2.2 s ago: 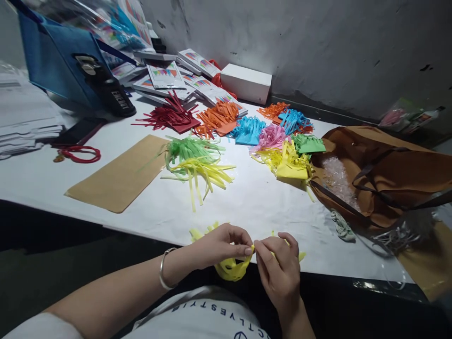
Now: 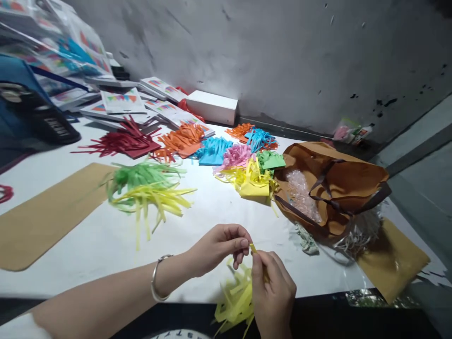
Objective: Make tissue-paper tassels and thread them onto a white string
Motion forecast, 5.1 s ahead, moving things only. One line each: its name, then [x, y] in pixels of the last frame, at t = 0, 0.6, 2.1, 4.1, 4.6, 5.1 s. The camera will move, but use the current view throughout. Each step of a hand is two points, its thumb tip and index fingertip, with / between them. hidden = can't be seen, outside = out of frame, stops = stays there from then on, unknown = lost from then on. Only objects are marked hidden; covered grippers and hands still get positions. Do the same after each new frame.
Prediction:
yellow tissue tassel: [239, 294] outside [166, 302] [129, 197] stops
stack of pink fringed tissue: [237, 156] [237, 156] [237, 156] hidden [222, 155] [219, 159]
stack of yellow fringed tissue: [252, 181] [252, 181] [252, 181] [247, 172] [252, 180] [252, 180]
left hand: [252, 243]/[248, 248] [213, 280]/[215, 287] [156, 254]/[158, 260] unknown
right hand: [258, 259]/[251, 259] [223, 293]/[217, 310] [196, 281]/[201, 269] [247, 175]/[245, 177] [222, 164]/[219, 165] [221, 166]/[218, 161]

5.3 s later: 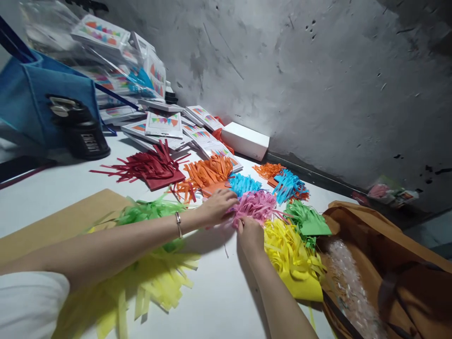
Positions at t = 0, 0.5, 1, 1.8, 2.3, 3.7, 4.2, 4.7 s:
stack of pink fringed tissue: [254, 207] [256, 208] [262, 210] [263, 212] [263, 213] [273, 191] [275, 205] [275, 205]
left hand: [234, 212]/[239, 206] [241, 217]/[234, 224] [254, 241]/[257, 238] [253, 231]/[252, 233] [257, 238]/[252, 239] [294, 200]/[287, 192] outside unknown
right hand: [243, 222]/[239, 222] [244, 226]/[246, 226] [263, 238]/[265, 245] [261, 238]/[258, 243] [273, 235]/[274, 239] unknown

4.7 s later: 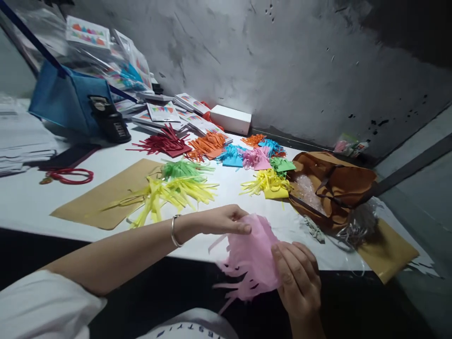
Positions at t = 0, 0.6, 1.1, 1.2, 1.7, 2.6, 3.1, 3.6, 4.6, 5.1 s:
pink tissue tassel: [251, 254] [236, 292] [251, 242] [245, 240] [236, 240] [235, 239] [238, 235] [237, 232] stops
pink fringed tissue sheet: [251, 258] [235, 295] [252, 245] [246, 243] [236, 245] [231, 253] stops
left hand: [252, 230]/[246, 236] [228, 329]/[239, 323] [214, 234]/[216, 229] [202, 223]/[204, 214] [224, 255]/[227, 256] [226, 256]/[231, 253] [225, 232]/[226, 236] [227, 227]/[226, 230] [228, 225]/[223, 231] [230, 232]/[225, 238]
right hand: [281, 262]/[272, 250] [268, 263]/[259, 251] [264, 251]/[255, 242] [252, 250]/[241, 243] [243, 261]/[242, 247] [245, 256]/[235, 251] [249, 233]/[248, 241] [244, 240]/[238, 240] [243, 234]/[241, 236] [241, 238]/[236, 241]

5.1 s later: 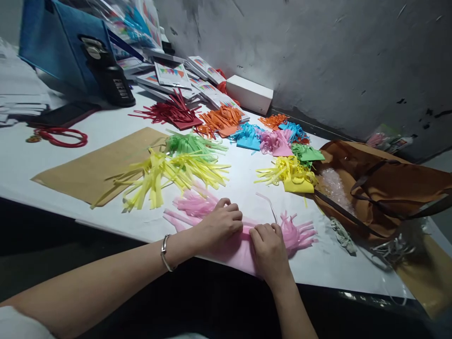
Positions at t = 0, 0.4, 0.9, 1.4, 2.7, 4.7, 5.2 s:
pink tissue tassel: [247, 227] [248, 229] [248, 227] [247, 236] [263, 217] hidden hidden
left hand: [242, 226]/[235, 232] [235, 223]/[232, 228] [242, 228]/[237, 233] [234, 233]/[235, 240] [243, 245]/[250, 243] [338, 192]/[336, 193] [340, 191]/[337, 188]
right hand: [256, 235]/[249, 238] [265, 234]/[262, 241] [250, 233]/[245, 237] [260, 238]/[255, 241] [280, 224]/[273, 224] unknown

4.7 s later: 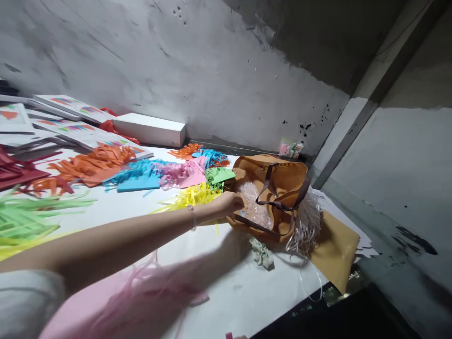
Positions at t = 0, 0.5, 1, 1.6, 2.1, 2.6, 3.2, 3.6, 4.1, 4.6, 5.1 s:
left hand: [244, 209]/[243, 211] [254, 205]/[253, 203] [199, 317]/[201, 304] unknown

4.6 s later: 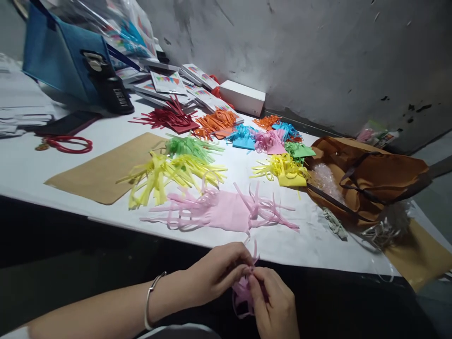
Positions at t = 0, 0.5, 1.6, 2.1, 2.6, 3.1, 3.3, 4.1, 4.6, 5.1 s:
pink tissue tassel: [244, 287] [180, 175] [173, 167] stops
pink fringed tissue sheet: [230, 211] [230, 211] [228, 230] [236, 224] [234, 226] [232, 225] [233, 225] [232, 229] [229, 228] [232, 236]
left hand: [246, 264]/[246, 268] [147, 142]/[137, 130] [214, 241]/[222, 244] [222, 213]/[218, 217] [226, 227]/[229, 225] [217, 216]/[213, 222] [217, 217]/[213, 221] [220, 222]/[217, 228] [223, 224]/[220, 230] [222, 228]/[221, 234]
right hand: [258, 278]/[250, 275] [223, 239]/[228, 219] [247, 248]/[237, 235] [251, 220]/[251, 218] [237, 231]/[232, 230] [248, 223]/[248, 231] [247, 219]/[246, 220] [248, 231]/[244, 234] [237, 229]/[232, 233] [244, 237]/[238, 239]

